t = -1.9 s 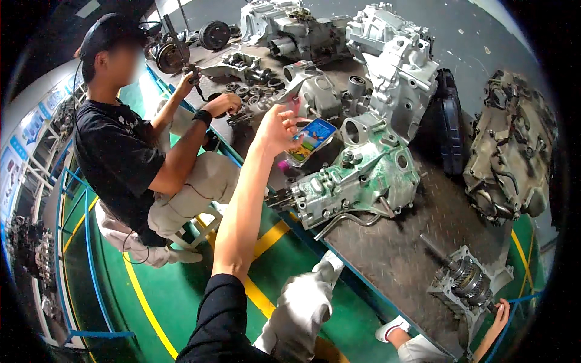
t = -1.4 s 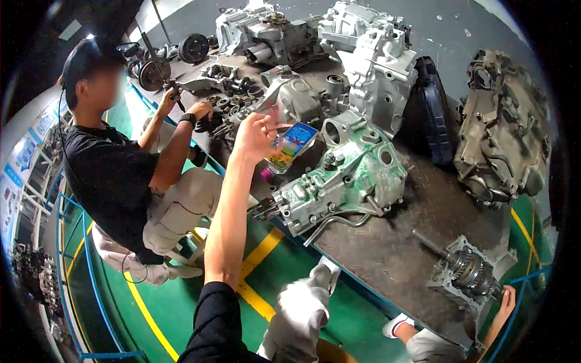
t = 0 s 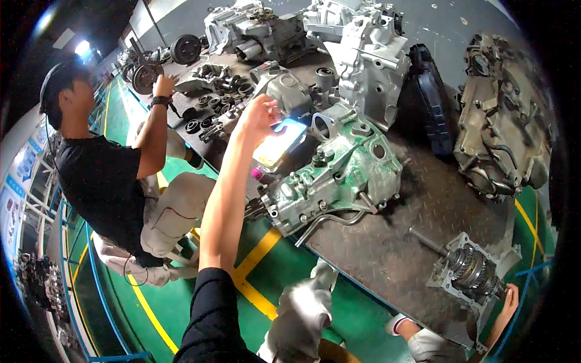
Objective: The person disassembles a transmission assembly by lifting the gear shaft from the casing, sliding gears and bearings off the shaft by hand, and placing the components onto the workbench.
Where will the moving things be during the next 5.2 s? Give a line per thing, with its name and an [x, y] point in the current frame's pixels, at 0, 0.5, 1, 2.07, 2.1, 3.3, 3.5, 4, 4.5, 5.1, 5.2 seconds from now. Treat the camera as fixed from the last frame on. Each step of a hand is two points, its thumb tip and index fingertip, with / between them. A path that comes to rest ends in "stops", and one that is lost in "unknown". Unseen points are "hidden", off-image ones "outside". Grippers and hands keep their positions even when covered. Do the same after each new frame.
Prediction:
left hand: [272, 99]/[275, 104] [259, 110]/[263, 115] [269, 95]/[272, 101] [257, 113]/[262, 118] [258, 115]/[262, 119] [256, 115]/[261, 119] [259, 104]/[263, 109] [264, 106]/[265, 109] [258, 116]/[260, 119] [260, 111]/[258, 116] [255, 111]/[252, 117]

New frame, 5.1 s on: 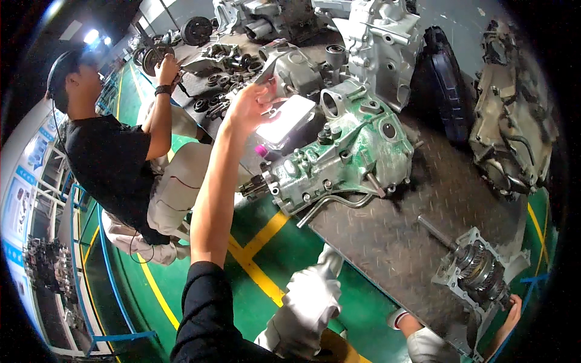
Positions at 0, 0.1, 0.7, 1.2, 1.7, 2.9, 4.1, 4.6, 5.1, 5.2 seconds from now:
left hand: [264, 88]/[262, 93] [260, 88]/[256, 95] [256, 100]/[255, 105] [262, 98]/[261, 103] [258, 89]/[257, 97] [257, 83]/[253, 93] [254, 80]/[254, 89] [270, 79]/[273, 86] [242, 97]/[250, 104] [267, 141]/[277, 140]

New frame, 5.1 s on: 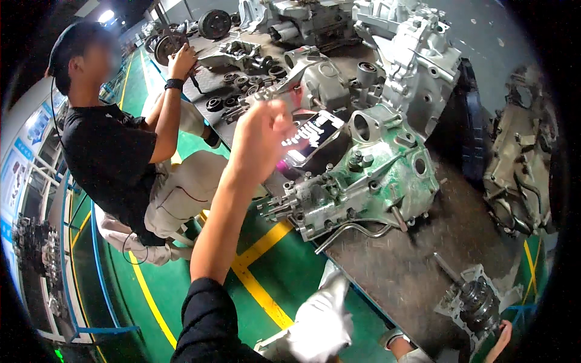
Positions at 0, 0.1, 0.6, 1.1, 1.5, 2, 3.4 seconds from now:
left hand: [277, 109]/[284, 119] [310, 170]/[318, 169] [336, 333]/[336, 326] [251, 93]/[252, 84] [261, 89]/[263, 81] [263, 90]/[267, 84] [214, 58]/[220, 51]

